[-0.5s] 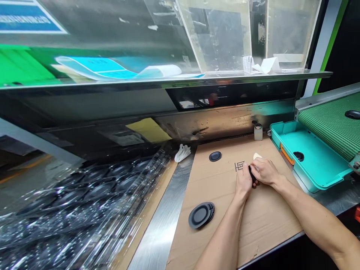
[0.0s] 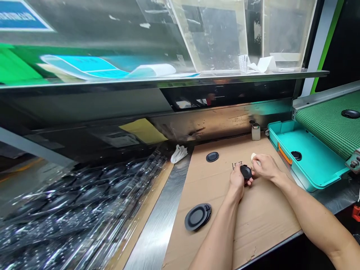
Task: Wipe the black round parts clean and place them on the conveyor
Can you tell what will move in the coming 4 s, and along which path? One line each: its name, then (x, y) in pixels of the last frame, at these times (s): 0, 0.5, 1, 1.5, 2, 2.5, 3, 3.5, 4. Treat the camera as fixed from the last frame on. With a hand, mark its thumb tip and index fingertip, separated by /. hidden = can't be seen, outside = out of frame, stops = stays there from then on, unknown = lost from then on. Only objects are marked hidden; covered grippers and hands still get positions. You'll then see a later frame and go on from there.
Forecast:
black round plastic part: (246, 173) (248, 173) (249, 175) (250, 176) (251, 177) (240, 171) (237, 167) stops
cream half-round sponge: (253, 156) (253, 156) (253, 156) (253, 156) (253, 156) (253, 156) (252, 159) (244, 165) (247, 165)
small white wiping cloth: hidden hidden hidden hidden hidden (276, 170) (268, 164) stops
left hand: (240, 161)/(250, 168) (243, 162)/(253, 173) (243, 162)/(253, 175) (245, 162)/(256, 176) (247, 163)/(258, 178) (234, 161)/(247, 165) (230, 161)/(242, 159) (230, 162)/(239, 158) (234, 162)/(240, 157)
right hand: (254, 162)/(253, 165) (250, 166)/(250, 169) (249, 167)/(250, 169) (252, 167)/(251, 170) (253, 168)/(255, 171) (262, 156)/(264, 162) (253, 163)/(252, 159) (246, 174)/(242, 170) (246, 170)/(246, 157)

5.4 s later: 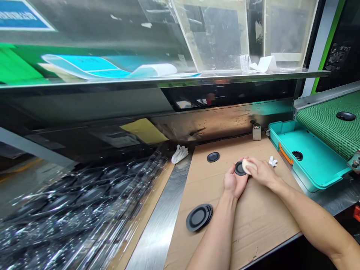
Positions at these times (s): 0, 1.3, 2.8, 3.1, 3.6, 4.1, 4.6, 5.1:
black round plastic part: (240, 169) (242, 168) (231, 167) (239, 167) (245, 168) (233, 168) (236, 166) (236, 164)
cream half-round sponge: (247, 166) (245, 177) (250, 162) (250, 162) (250, 162) (250, 162) (253, 160) (240, 170)
small white wiping cloth: (273, 162) (273, 162) (267, 170) (248, 160) (245, 164) (259, 186) stops
left hand: (235, 164)/(242, 158) (238, 162)/(246, 158) (222, 164)/(230, 159) (230, 163)/(237, 158) (239, 162)/(246, 157) (224, 164)/(233, 159) (228, 163)/(235, 158) (233, 163)/(239, 158)
right hand: (249, 167)/(247, 161) (248, 174)/(243, 170) (267, 160)/(272, 160) (252, 163)/(253, 160) (251, 167)/(248, 167) (250, 174)/(258, 178) (255, 165)/(256, 162) (241, 174)/(240, 164)

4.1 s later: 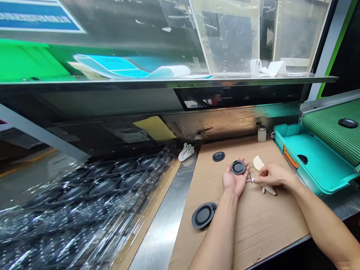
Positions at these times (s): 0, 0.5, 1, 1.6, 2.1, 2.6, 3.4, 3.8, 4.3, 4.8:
black round plastic part: (238, 168) (241, 166) (241, 164) (246, 168) (240, 166) (235, 170) (240, 169) (244, 172) (250, 171) (253, 174)
cream half-round sponge: (258, 163) (259, 161) (247, 170) (261, 155) (248, 169) (259, 163) stops
small white wiping cloth: (267, 187) (264, 186) (264, 186) (264, 186) (264, 186) (264, 186) (263, 159) (248, 166) (252, 164) hidden
left hand: (230, 164)/(238, 159) (234, 163)/(240, 158) (238, 163)/(244, 158) (241, 161)/(245, 159) (238, 161)/(238, 159) (230, 159)/(237, 158) (229, 161)/(244, 159) (236, 160)/(249, 161) (242, 158)/(254, 166) (247, 160)/(255, 173)
right hand: (255, 174)/(263, 179) (259, 166)/(260, 163) (246, 174)/(245, 165) (257, 162)/(257, 152) (252, 178)/(245, 168) (260, 168)/(259, 162) (261, 156)/(262, 160) (252, 174)/(253, 171) (256, 166)/(252, 165) (255, 167)/(254, 169)

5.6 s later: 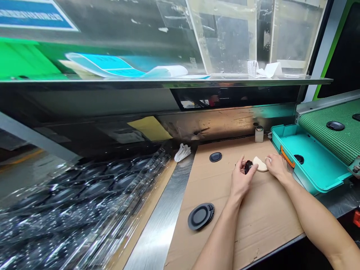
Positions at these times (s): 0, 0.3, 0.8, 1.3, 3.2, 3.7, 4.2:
black round plastic part: (248, 167) (253, 169) (256, 173) (251, 189) hidden hidden hidden
stack of black round parts: (201, 217) (201, 217) (201, 217) (201, 217) hidden outside outside
orange-handled screwdriver: (357, 218) (357, 218) (357, 218) (357, 218) (357, 218) outside outside
left hand: (256, 164)/(246, 156) (265, 171)/(244, 151) (262, 169)/(253, 159) (247, 170)/(244, 166) unknown
right hand: (268, 158)/(267, 159) (268, 159)/(268, 160) (269, 160)/(267, 160) (269, 160)/(268, 160) (357, 245)/(357, 232) outside outside

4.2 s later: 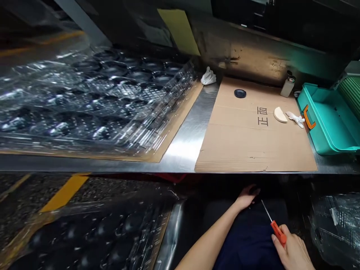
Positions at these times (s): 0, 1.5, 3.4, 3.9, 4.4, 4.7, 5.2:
stack of black round parts: (253, 191) (249, 193) (252, 191) (160, 226) outside outside outside
orange-handled screwdriver: (278, 232) (271, 229) hidden hidden hidden hidden hidden
left hand: (260, 187)/(257, 185) (256, 184)/(255, 186) (261, 197)/(258, 188) (171, 226)/(164, 213) outside outside outside

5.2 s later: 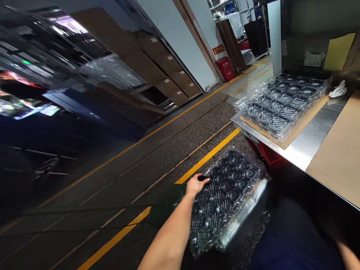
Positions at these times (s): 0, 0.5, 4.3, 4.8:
stack of black round parts: (202, 178) (211, 189) hidden hidden
left hand: (211, 178)/(203, 175) (216, 191)/(211, 184) unknown
right hand: (322, 207)/(323, 205) (322, 206)/(322, 204) outside unknown

